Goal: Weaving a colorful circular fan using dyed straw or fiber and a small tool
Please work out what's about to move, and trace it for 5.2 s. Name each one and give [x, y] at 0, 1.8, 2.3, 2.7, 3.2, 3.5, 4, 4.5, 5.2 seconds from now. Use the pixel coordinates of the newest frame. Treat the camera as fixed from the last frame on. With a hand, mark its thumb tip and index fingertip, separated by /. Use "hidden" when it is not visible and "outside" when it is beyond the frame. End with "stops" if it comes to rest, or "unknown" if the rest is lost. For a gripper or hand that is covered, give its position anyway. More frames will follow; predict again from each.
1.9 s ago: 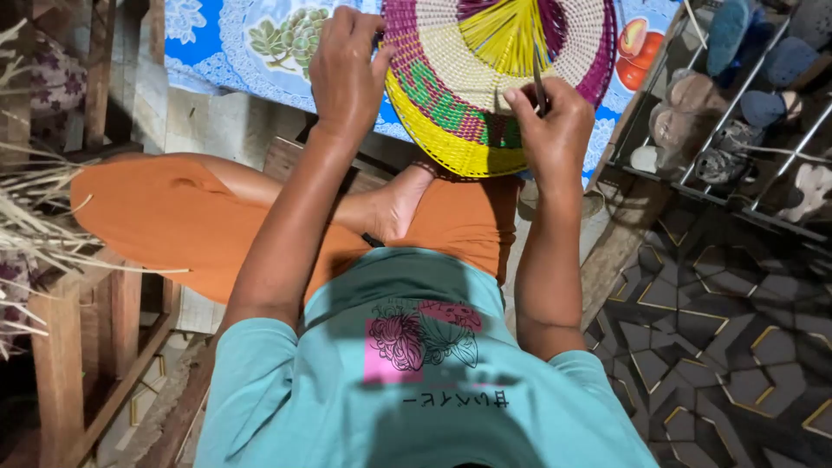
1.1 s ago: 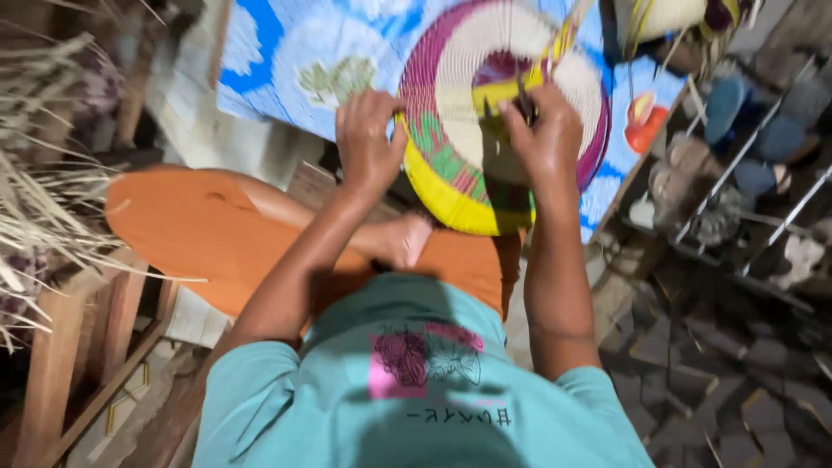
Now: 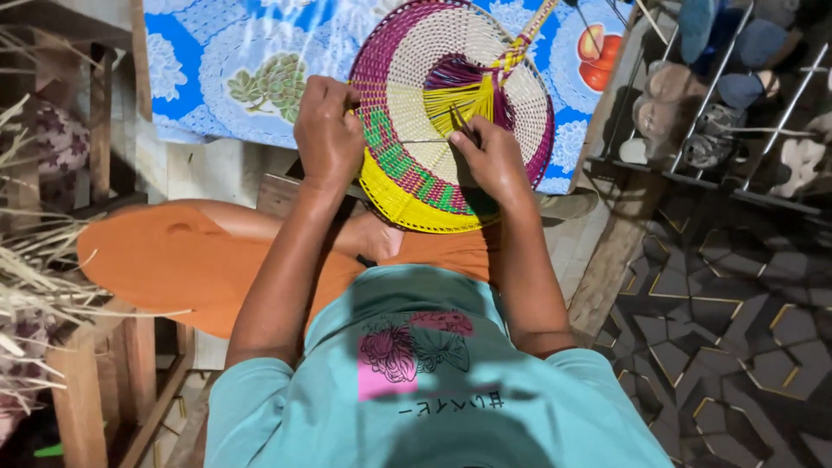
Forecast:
colorful round woven fan: [451, 114] [479, 118] [481, 97] [488, 93] [483, 119] [489, 118] [476, 116] [490, 116] [492, 115]
small dark knife: [465, 127] [490, 125] [656, 30] [610, 58] [548, 97] [508, 121] [476, 84] stops
thin metal needle: [424, 140] hidden hidden hidden hidden hidden [424, 106] stops
left hand: [338, 121]/[353, 100] [504, 2]/outside [385, 112]/[375, 89] [378, 103]/[389, 79] [376, 122]/[383, 102] [392, 122]/[390, 110] [396, 138]/[386, 122] [400, 131]/[397, 115] [402, 129]/[393, 116]
right hand: [453, 134]/[475, 145] [477, 130]/[486, 119] [650, 20]/[638, 38] outside [722, 62]/[715, 72] [482, 118]/[494, 130] [452, 99]/[475, 110] stops

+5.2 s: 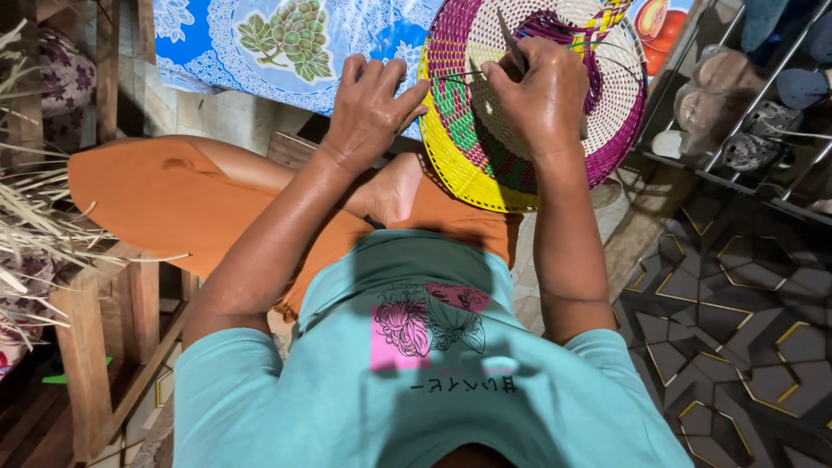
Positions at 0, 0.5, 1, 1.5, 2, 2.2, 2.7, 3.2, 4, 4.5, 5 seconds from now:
small dark knife: [516, 53] [519, 59] [514, 56] [466, 55] stops
green fiber strand: [601, 48] [595, 54] [597, 59] [578, 62] [567, 67] [390, 82] [416, 80] [369, 86] [395, 84] [407, 83] [361, 91]
thin metal needle: [459, 75] [457, 78] [454, 74] [372, 87] [363, 153] [356, 121] [337, 28] hidden hidden hidden hidden
left hand: [431, 97]/[424, 82] [429, 99]/[424, 81] [427, 103]/[398, 70] [340, 88]/[339, 97] [383, 96]/[382, 107] [192, 119]/[208, 115] [403, 74]/[363, 88] [255, 102]/[245, 111] [338, 96]/[319, 108] [389, 69]/[364, 90] [278, 98]/[256, 118]
right hand: [485, 63]/[513, 81] [482, 70]/[500, 82] [478, 67]/[506, 73] [454, 69]/[474, 77] [456, 68]/[470, 72] [458, 67]/[472, 73] [451, 67]/[472, 78] [455, 68]/[472, 76] [456, 68]/[472, 76] [440, 68]/[470, 77] [456, 69]/[471, 79]

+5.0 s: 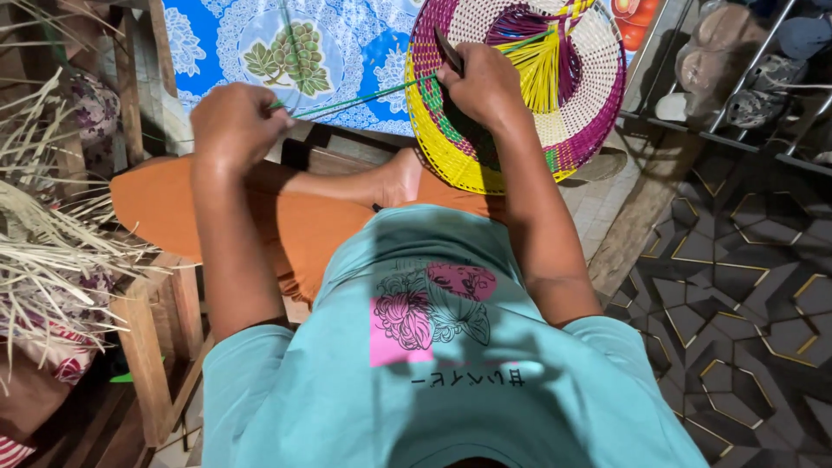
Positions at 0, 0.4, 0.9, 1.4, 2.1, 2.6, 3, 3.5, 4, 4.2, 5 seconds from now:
green fiber strand: [358, 101] [403, 77] [386, 94] [398, 84] [387, 87] [382, 88] stops
left hand: [286, 116]/[269, 136] [408, 84]/[378, 90] [364, 112]/[325, 121] [390, 88]/[363, 97] [366, 93]/[338, 96] [352, 95]/[333, 99] [347, 96]/[332, 100] [349, 96]/[335, 103] [344, 96]/[332, 101] [346, 97]/[334, 104] [347, 102]/[332, 102]
right hand: [441, 70]/[457, 77] [438, 68]/[455, 75] [424, 74]/[451, 77] [437, 68]/[451, 77] [427, 74]/[447, 76] [426, 73]/[450, 75] [425, 71]/[452, 76] [426, 72]/[451, 76] [441, 66]/[455, 76] stops

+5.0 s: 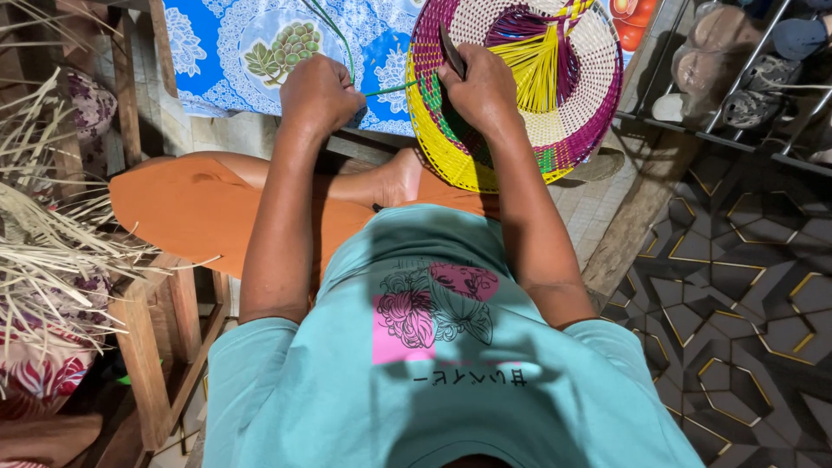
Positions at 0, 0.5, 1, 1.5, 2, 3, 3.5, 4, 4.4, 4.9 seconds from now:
small dark knife: [455, 57] [459, 60] [433, 113] [428, 112] [428, 109] [487, 82] [489, 55] [494, 52] [491, 54] [494, 46]
green fiber strand: [381, 91] [386, 95] [391, 43] [390, 40] [395, 46] [464, 30] [504, 21] [504, 22] [501, 26] [506, 15]
left hand: [348, 103]/[333, 103] [371, 113]/[345, 109] [405, 88]/[388, 95] [407, 86]/[391, 92] [411, 82]/[404, 103] [411, 121]/[398, 118] [409, 100]/[408, 92] [402, 95]/[408, 99] [402, 96]/[408, 101] [396, 91]/[409, 99]
right hand: [442, 69]/[459, 78] [463, 71]/[467, 85] [455, 128]/[430, 88] [449, 127]/[425, 89] [442, 120]/[431, 101] [461, 90]/[490, 101] [472, 69]/[505, 90] [472, 67]/[510, 87] [467, 72]/[490, 83] [466, 70]/[490, 66]

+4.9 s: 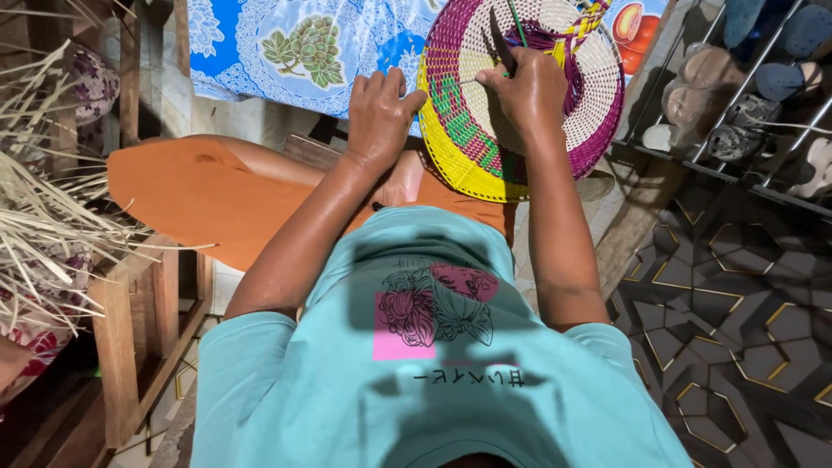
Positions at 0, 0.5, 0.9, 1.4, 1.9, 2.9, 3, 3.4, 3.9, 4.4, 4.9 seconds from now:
small dark knife: [504, 53] [469, 57] [455, 64] stops
green fiber strand: [517, 25] [497, 25] [484, 28] [486, 35] [421, 96] [395, 44] [396, 42] [392, 104] [400, 17] [374, 110] [401, 34]
thin metal needle: [452, 85] [421, 94] [423, 94] [397, 102] [382, 81] [350, 37] [351, 38] hidden hidden hidden hidden
left hand: [408, 87]/[420, 95] [420, 105]/[397, 93] [423, 99]/[402, 105] [382, 103]/[369, 117] [407, 98]/[396, 117] [424, 96]/[400, 108] [420, 92]/[401, 106] [297, 112]/[286, 129] [423, 95]/[400, 110] [336, 109]/[326, 121] [405, 94]/[393, 104]
right hand: [475, 74]/[499, 72] [447, 79]/[471, 83] [449, 77]/[468, 88] [453, 77]/[468, 87] [452, 80]/[467, 87] [450, 83]/[463, 88] [448, 84]/[465, 88] [437, 84]/[459, 89] [438, 90]/[458, 89] [446, 87]/[466, 92] [448, 86]/[462, 91]

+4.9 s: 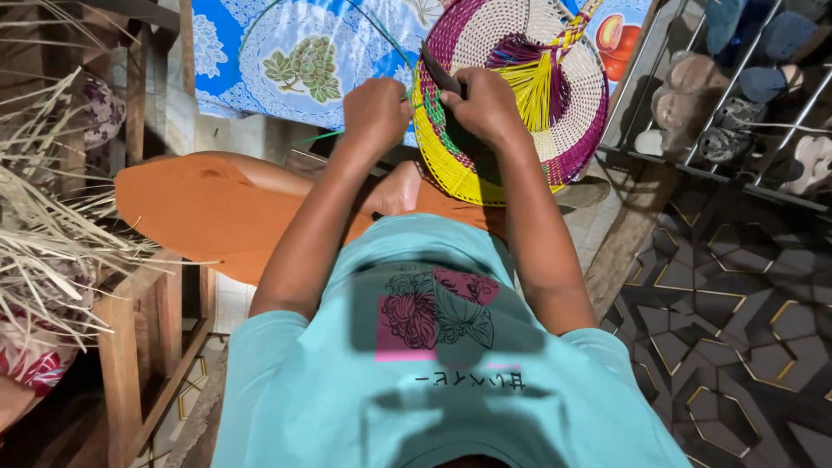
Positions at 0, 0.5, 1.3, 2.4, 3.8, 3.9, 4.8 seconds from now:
green fiber strand: [397, 49] [352, 122] [372, 122] [371, 123] [384, 116] stops
left hand: [402, 106]/[391, 115] [296, 128]/[294, 140] [343, 131]/[319, 141] [346, 129]/[326, 141] [367, 123]/[351, 131] [369, 122]/[350, 133] [350, 125]/[341, 129]

